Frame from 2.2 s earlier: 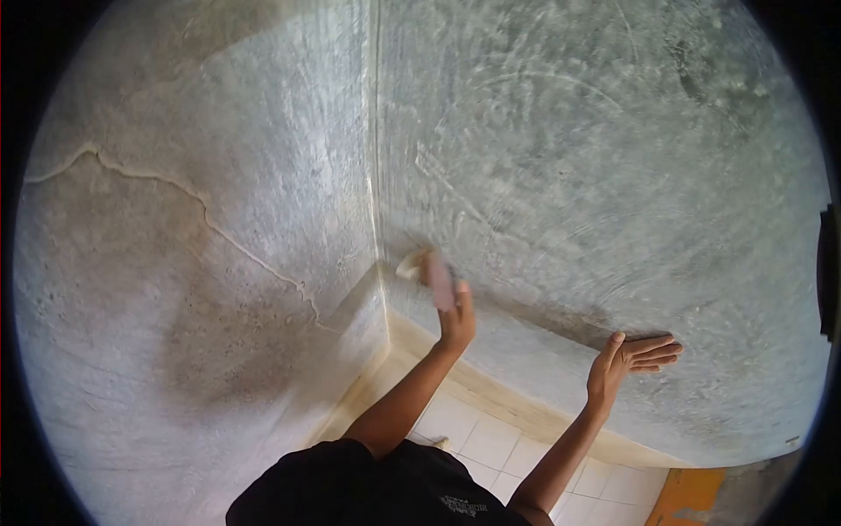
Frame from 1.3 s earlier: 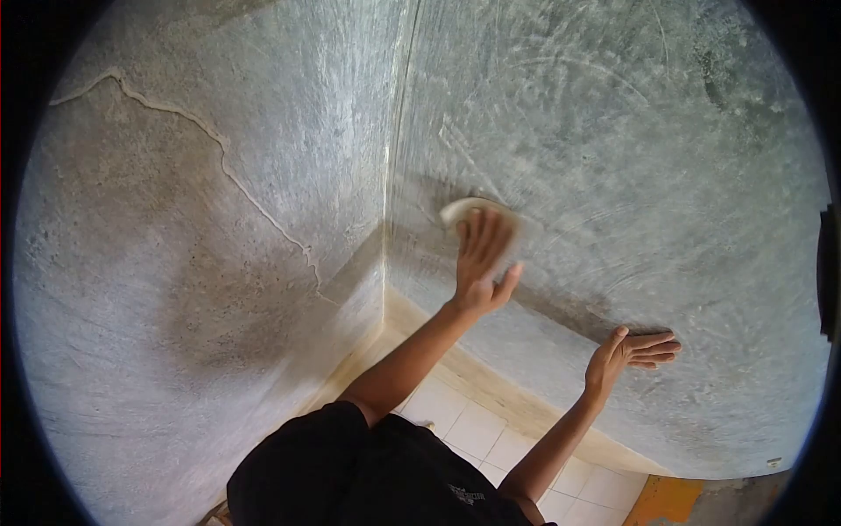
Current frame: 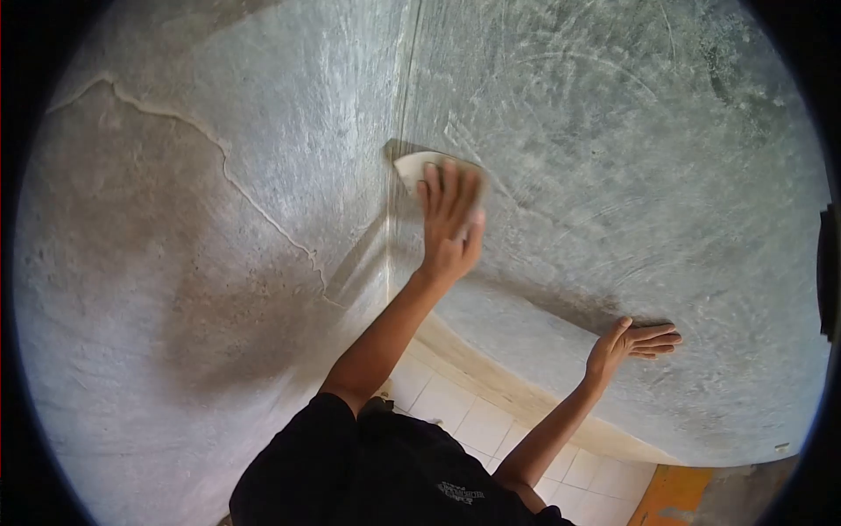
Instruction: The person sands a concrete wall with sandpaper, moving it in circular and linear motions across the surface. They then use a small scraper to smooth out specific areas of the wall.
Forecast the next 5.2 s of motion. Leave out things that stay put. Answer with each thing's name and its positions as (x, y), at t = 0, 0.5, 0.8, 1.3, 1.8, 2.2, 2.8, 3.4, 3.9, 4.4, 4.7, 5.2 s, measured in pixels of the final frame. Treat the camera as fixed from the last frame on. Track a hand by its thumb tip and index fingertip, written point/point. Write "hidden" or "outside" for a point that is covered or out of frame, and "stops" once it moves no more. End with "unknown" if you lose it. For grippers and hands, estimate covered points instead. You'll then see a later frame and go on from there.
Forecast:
sheet of reddish-brown sandpaper: (442, 175) (449, 183) (490, 198) (436, 239) (422, 244) (428, 232) (424, 258) (437, 258) (489, 265) (505, 283) (584, 314) (596, 320)
left hand: (481, 212)/(474, 173) (497, 228)/(491, 188) (514, 242)/(511, 201) (466, 262)/(449, 230) (443, 259)/(426, 233) (448, 255)/(429, 223) (443, 271)/(433, 256) (456, 276)/(441, 246) (504, 291)/(495, 254) (523, 305)/(507, 272) (588, 338)/(591, 305) (602, 344)/(601, 309)
right hand: (617, 311)/(670, 326) (519, 276)/(597, 307) (520, 282)/(598, 312) unknown

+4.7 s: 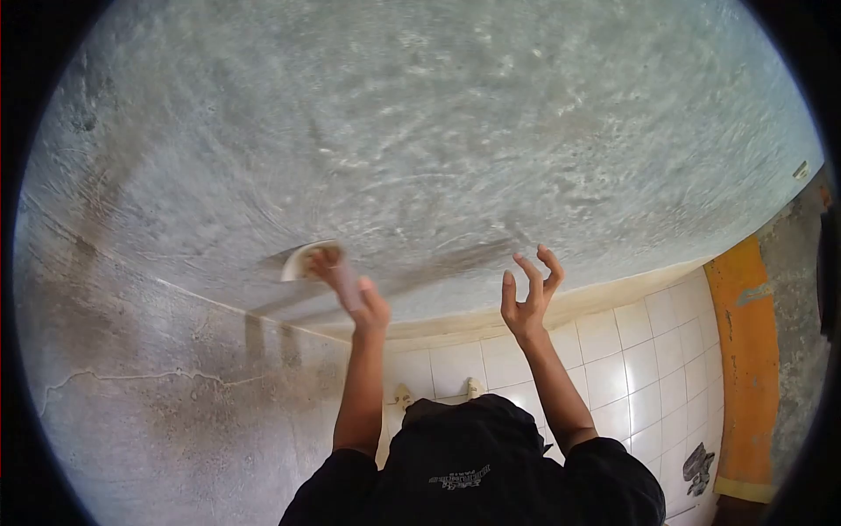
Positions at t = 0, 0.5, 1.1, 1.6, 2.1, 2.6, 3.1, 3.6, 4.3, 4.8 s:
sheet of reddish-brown sandpaper: (326, 266) (329, 264) (329, 255) (248, 262) (232, 256) (294, 320) (296, 313) (268, 308) (315, 308) (349, 312)
left hand: (359, 278)/(328, 252) (370, 274)/(329, 250) (378, 267)/(340, 244) (286, 274)/(253, 252) (267, 273)/(237, 247) (295, 315)/(301, 310) (292, 320)/(293, 308) (280, 305)/(275, 295) (322, 307)/(306, 305) (346, 312)/(350, 301)
right hand: (508, 273)/(516, 256) (554, 260)/(558, 246) (523, 279)/(526, 263) (459, 277)/(470, 253) (436, 281)/(449, 258) (436, 302)/(449, 280) (417, 307)/(425, 286) (431, 285)/(431, 267) (510, 276)/(513, 254) (517, 275)/(514, 261)

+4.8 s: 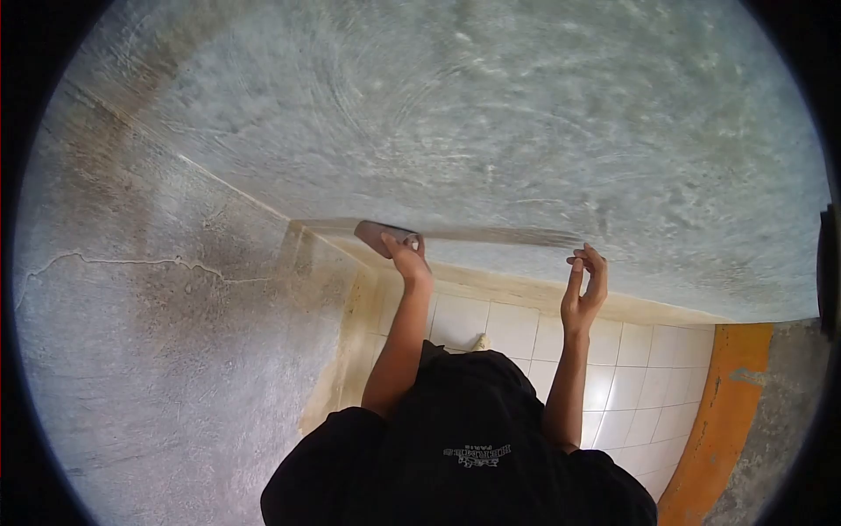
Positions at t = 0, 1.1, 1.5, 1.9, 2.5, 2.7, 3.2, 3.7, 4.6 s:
sheet of reddish-brown sandpaper: (382, 237) (423, 239) (427, 246) (437, 244) (462, 264) (460, 260) (449, 262) (441, 260) (435, 258)
left hand: (380, 236)/(386, 226) (432, 238)/(428, 229) (433, 242)/(438, 237) (446, 241)/(452, 239) (455, 247)/(453, 249) (454, 248)/(453, 250) (446, 251)/(445, 251) (436, 251)/(437, 252) (426, 248)/(422, 249)
right hand: (581, 263)/(583, 247) (601, 277)/(640, 255) (611, 278)/(644, 263) (586, 281)/(617, 263) (555, 267)/(580, 246) (546, 269)/(569, 245) (542, 268)/(561, 245) (548, 259)/(556, 237) (552, 263)/(558, 243)

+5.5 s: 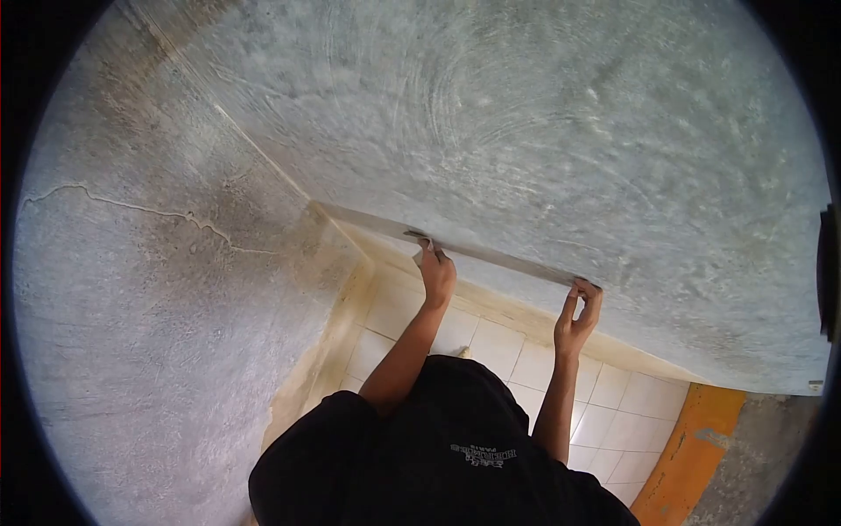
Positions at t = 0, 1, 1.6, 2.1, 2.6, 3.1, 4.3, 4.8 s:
sheet of reddish-brown sandpaper: (423, 247) (414, 249) (413, 244) (415, 248) (413, 243) (435, 230) (571, 182) (593, 195)
left hand: (437, 245)/(426, 233) (408, 246)/(408, 239) (409, 240)/(409, 236) (406, 240)/(408, 236) (409, 237)/(408, 234) (416, 211)/(409, 209) (595, 133)/(587, 136) (617, 143)/(609, 148)
right hand: (576, 290)/(577, 283) (571, 288)/(568, 278) (555, 272)/(554, 262) (554, 270)/(556, 260) (558, 275)/(554, 263) (627, 302)/(620, 292) stops

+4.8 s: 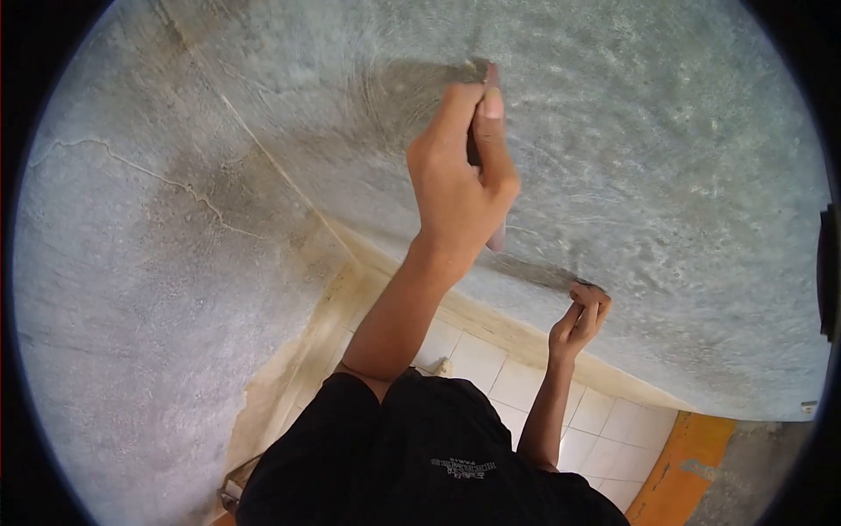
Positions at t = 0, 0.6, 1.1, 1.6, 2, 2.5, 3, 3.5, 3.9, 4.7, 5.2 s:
sheet of reddish-brown sandpaper: (480, 150) (489, 159) (466, 128) (454, 116) (478, 131) (521, 143) (464, 160) (458, 195) (439, 192) (408, 159) (385, 98)
left hand: (493, 100)/(496, 109) (495, 102)/(498, 112) (477, 64)/(481, 82) (465, 63)/(470, 78) (486, 72)/(490, 86) (539, 102)/(533, 110) (474, 114)/(473, 120) (468, 185)/(470, 184) (451, 191)/(450, 194) (406, 146)/(411, 148) (396, 88)/(396, 93)

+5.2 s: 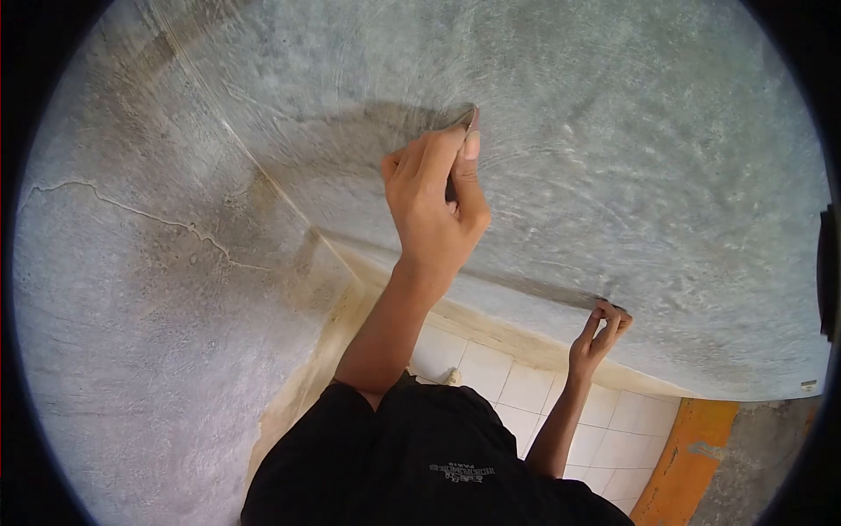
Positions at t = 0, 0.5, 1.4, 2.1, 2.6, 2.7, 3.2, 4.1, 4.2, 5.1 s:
sheet of reddish-brown sandpaper: (460, 147) (461, 143) (459, 156) (464, 173) (451, 162) (453, 180) (517, 228) (521, 243) (520, 263) (564, 274)
left hand: (475, 139)/(470, 142) (475, 128)/(474, 128) (471, 120)/(471, 127) (478, 130)/(475, 135) (457, 120)/(454, 125) (458, 135)/(451, 143) (527, 219)/(523, 214) (525, 245)/(523, 228) (515, 257)/(513, 244) (566, 281)/(572, 275)
right hand: (600, 312)/(597, 306) (600, 311)/(597, 305) (600, 313)/(597, 304) (600, 312)/(597, 304) (599, 312)/(597, 305) (600, 313)/(597, 305) (597, 314)/(596, 303) (598, 321)/(595, 310) (598, 323)/(595, 311) (608, 334)/(608, 326)

